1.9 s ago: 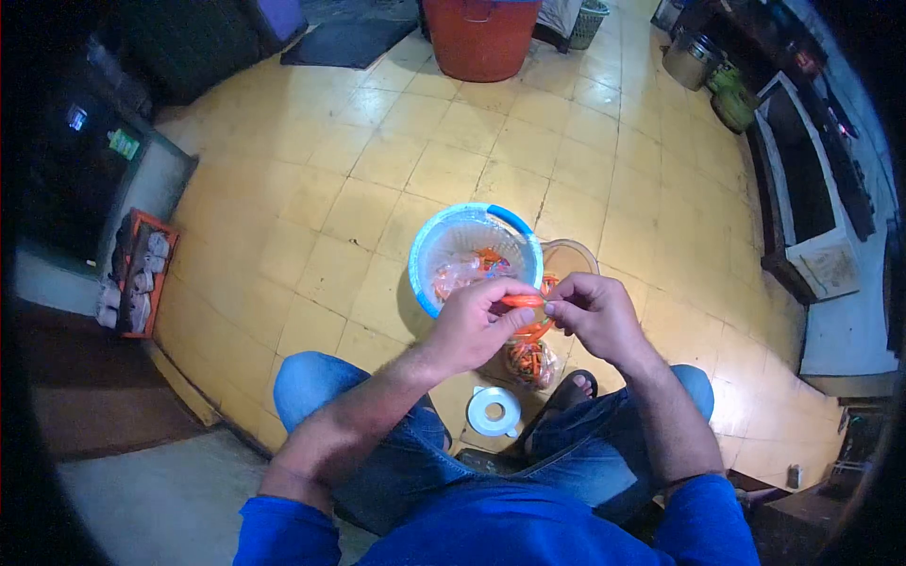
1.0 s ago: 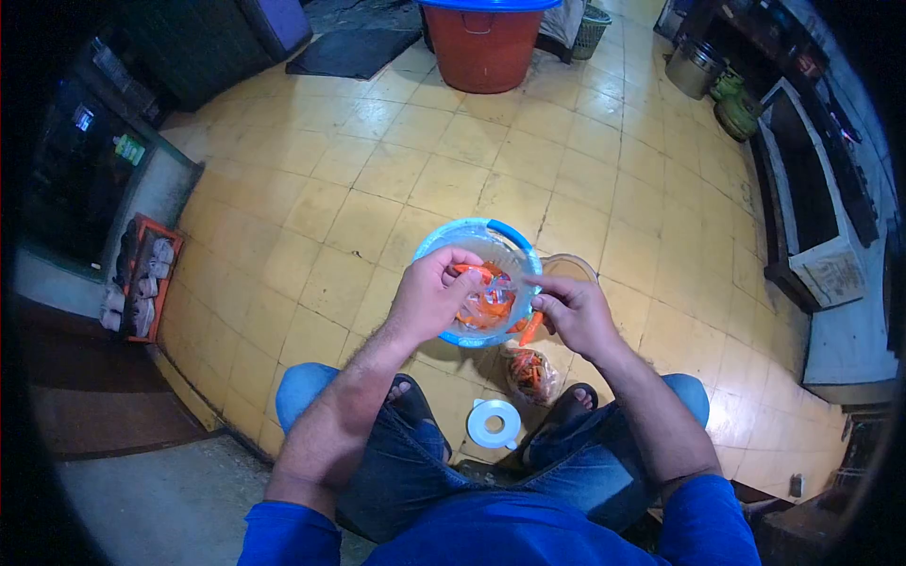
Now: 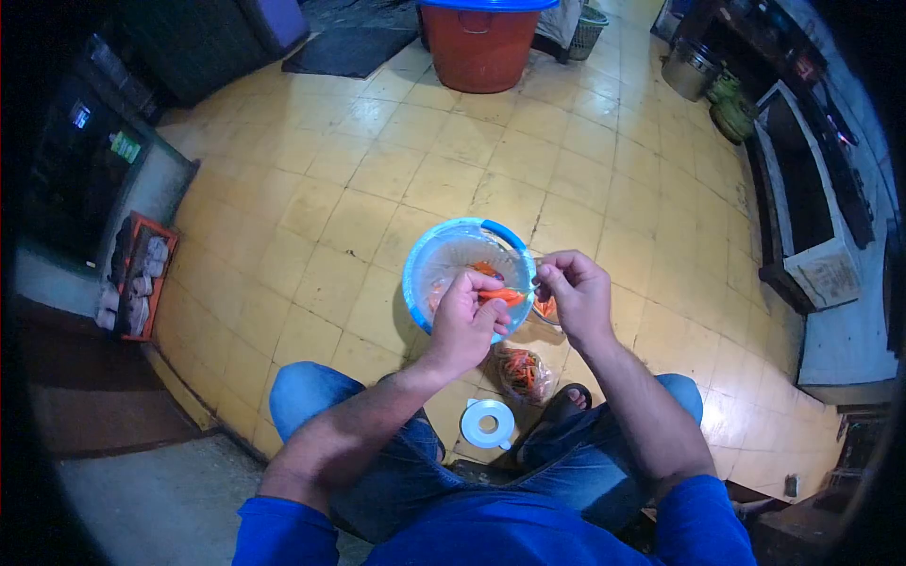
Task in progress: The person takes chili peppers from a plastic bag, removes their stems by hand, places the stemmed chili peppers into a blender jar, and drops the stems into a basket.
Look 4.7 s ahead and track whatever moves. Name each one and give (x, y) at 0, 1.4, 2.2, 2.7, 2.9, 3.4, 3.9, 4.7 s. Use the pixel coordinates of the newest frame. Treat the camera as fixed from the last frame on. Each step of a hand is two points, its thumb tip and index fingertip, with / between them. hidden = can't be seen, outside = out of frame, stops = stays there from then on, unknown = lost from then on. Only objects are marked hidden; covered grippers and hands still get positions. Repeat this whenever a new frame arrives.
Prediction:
orange-red chili pepper: hidden (484, 278) (486, 277) (500, 298) (517, 292) hidden hidden hidden
left hand: (502, 301)/(497, 286) (486, 284)/(479, 272) (489, 281)/(487, 276) (498, 304)/(500, 283) (508, 312)/(503, 271) (465, 274)/(456, 235) (458, 268)/(450, 233) (462, 264)/(458, 236)
right hand: (543, 266)/(540, 266) (516, 276)/(513, 272) (518, 285)/(509, 274) (513, 310)/(506, 287) (530, 302)/(523, 283) (546, 347)/(542, 345) (513, 382)/(516, 363) (525, 370)/(532, 359)

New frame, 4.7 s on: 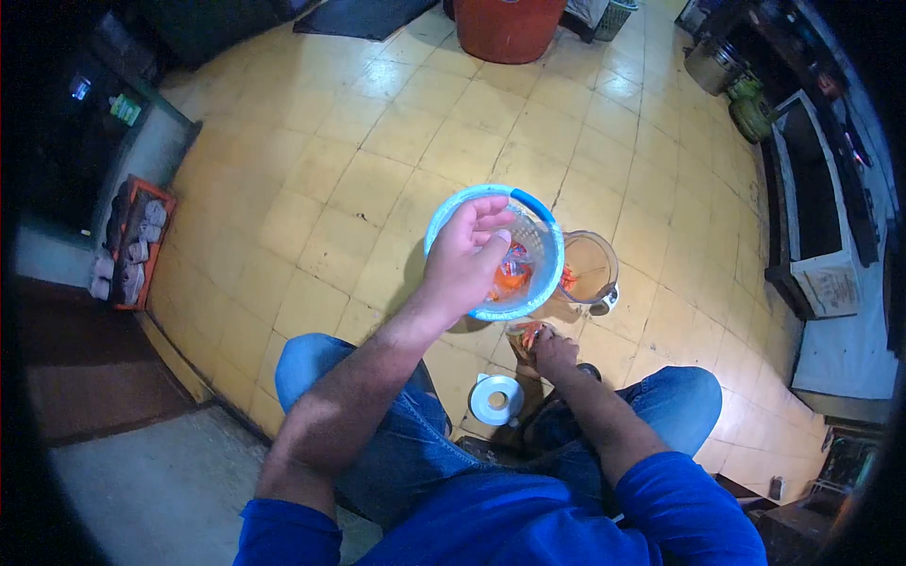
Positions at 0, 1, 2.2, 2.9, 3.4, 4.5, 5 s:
yellow-orange chili pepper: hidden hidden hidden (530, 269) (537, 286) (487, 245) (530, 278)
slender red chili pepper: hidden hidden (549, 329) (535, 297) (538, 320) (510, 291) (535, 312)
small orange chili pepper: hidden hidden hidden hidden (535, 307) (503, 281) (528, 297)
orange-red chili pepper: hidden hidden hidden hidden (579, 308) (521, 252) hidden
left hand: (508, 233)/(502, 203) (508, 232)/(505, 205) (513, 238)/(515, 220) (513, 253)/(548, 255) (528, 259)/(555, 266) (511, 242)/(519, 249) (520, 249)/(553, 258)
right hand: (540, 348)/(547, 336) (536, 351)/(541, 339) (560, 339)/(563, 335) (562, 332)/(557, 281) (593, 320)/(579, 273) (558, 265)/(551, 247) (582, 286)/(582, 266)

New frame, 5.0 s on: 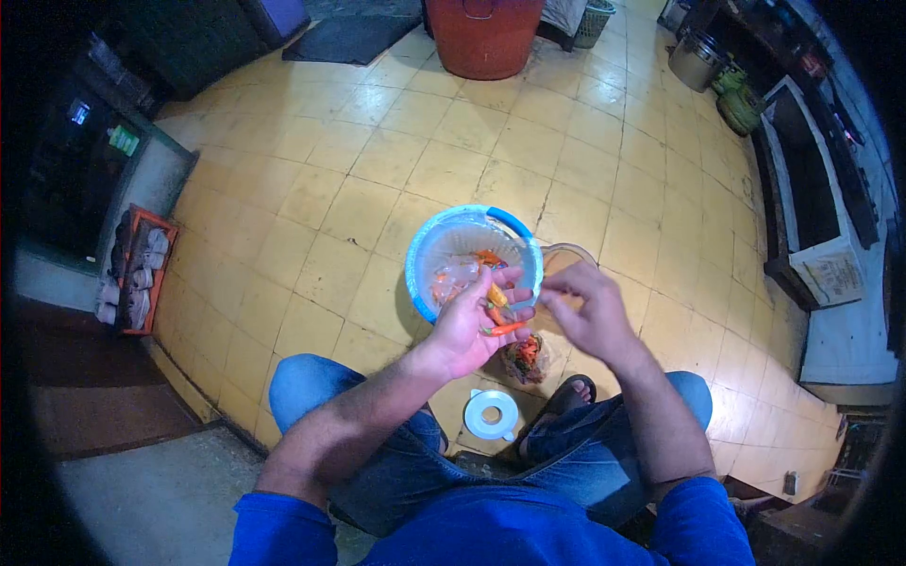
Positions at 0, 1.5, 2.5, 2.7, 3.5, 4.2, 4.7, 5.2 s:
yellow-orange chili pepper: (497, 296) (529, 277) hidden hidden hidden hidden hidden hidden
slender red chili pepper: (504, 328) (509, 339) hidden hidden (516, 297) (513, 311) (567, 504) (530, 317)
small orange chili pepper: (495, 314) (508, 324) (529, 292) (529, 296) hidden hidden hidden hidden
left hand: (484, 269)/(520, 275) (491, 273)/(527, 295) (520, 304)/(520, 296) (524, 306)/(522, 298) (516, 291)/(526, 282) (506, 306)/(511, 302) (535, 502)/(541, 489) (531, 334)/(522, 342)
right hand: (548, 300)/(548, 281) (542, 293)/(539, 271) (557, 260)/(549, 260) (541, 265)/(535, 243) (537, 285)/(538, 277) (522, 300)/(526, 309) (619, 518)/(621, 500) (544, 300)/(548, 299)

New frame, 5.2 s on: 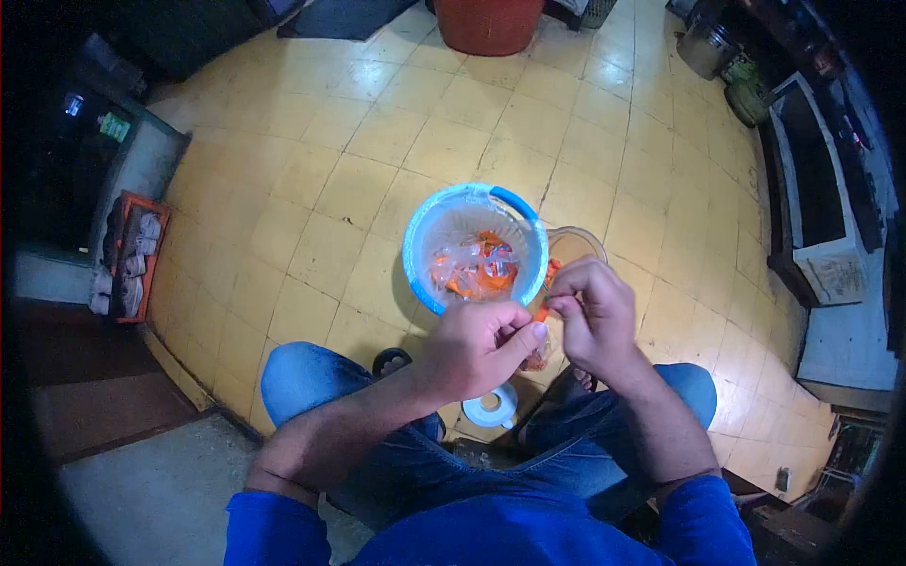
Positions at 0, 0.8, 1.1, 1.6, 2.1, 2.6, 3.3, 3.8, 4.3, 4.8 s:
green chili pepper: hidden hidden hidden hidden hidden hidden hidden hidden (553, 321) (562, 282)
yellow-orange chili pepper: hidden hidden hidden hidden hidden hidden hidden hidden (537, 344) (546, 291)
orange-red chili pepper: hidden hidden hidden hidden hidden hidden hidden hidden (521, 366) (527, 315)
left hand: (542, 332)/(531, 340) (503, 260)/(512, 254) (419, 214)/(440, 209) (369, 184)/(397, 180) (376, 187)/(405, 186) (399, 195)/(424, 192) (406, 198)/(428, 201) (406, 200)/(429, 202) (474, 244)/(497, 256) (513, 271)/(515, 268)
right hand: (556, 294)/(562, 294) (587, 269)/(587, 267) (611, 285)/(612, 283) (483, 252)/(481, 247) (529, 249)/(529, 242) (527, 353)/(530, 347) (501, 345)/(510, 322) (510, 347)/(514, 332) (537, 357)/(532, 340) (545, 309)/(537, 296)

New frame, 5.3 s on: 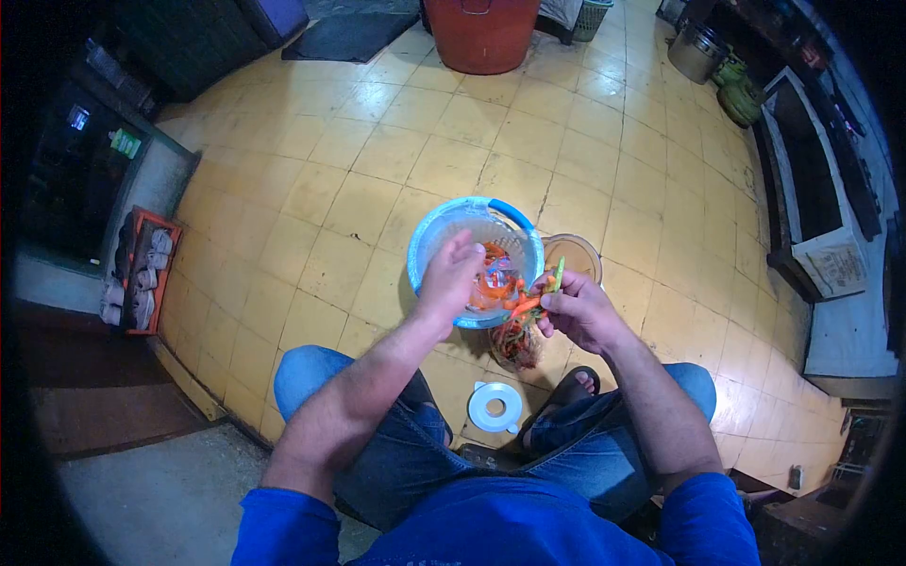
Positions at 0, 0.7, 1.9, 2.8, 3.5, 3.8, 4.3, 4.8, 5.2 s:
yellow-orange chili pepper: (526, 282) (505, 271) (451, 258) (414, 244) (370, 225) (379, 218) (386, 215) (406, 229) (476, 275)
orange-red chili pepper: (527, 304) hidden hidden (440, 269) (403, 244) (413, 233) (417, 231) (436, 242) (458, 247)
left hand: (478, 247)/(475, 240) (515, 281)/(523, 267) (489, 247)/(490, 259) (451, 227)/(464, 232) (407, 198)/(422, 204) (405, 186)/(424, 194) (413, 186)/(433, 196) (438, 204)/(453, 213) (516, 271)/(518, 269)
right hand: (542, 299)/(533, 287) (538, 287)/(522, 279) (511, 297)/(527, 304) (571, 267)/(566, 262) (478, 274)/(482, 269) (472, 268)/(473, 266) (471, 271)/(471, 266) (568, 267)/(559, 275) (587, 277)/(574, 235)

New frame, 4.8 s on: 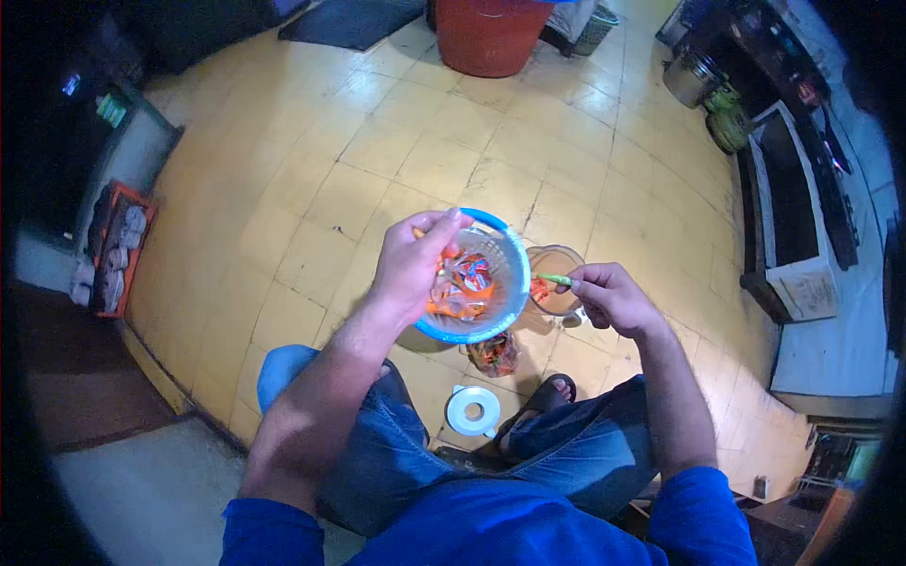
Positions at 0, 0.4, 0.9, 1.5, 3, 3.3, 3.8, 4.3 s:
yellow-orange chili pepper: (419, 233) (482, 285) (495, 298) (480, 288) (486, 302) (497, 311) (538, 277) (521, 283)
orange-red chili pepper: (450, 250) (471, 257) (497, 265) (525, 274) hidden hidden hidden hidden
orange-red chili pepper: hidden hidden hidden hidden (498, 303) (491, 330) (487, 338) (489, 296)
left hand: (457, 212)/(469, 222) (523, 284)/(522, 282) (537, 307)/(531, 293) (517, 284)/(515, 276) (492, 258)/(517, 284) (492, 264)/(525, 292) (480, 255)/(515, 277) (528, 294)/(524, 276)
right hand: (571, 283)/(561, 289) (587, 293)/(577, 252) (541, 296)/(550, 281) (533, 279)/(536, 272) (551, 291)/(550, 274) (519, 314)/(518, 300) (537, 286)/(527, 286) (531, 293)/(527, 296)

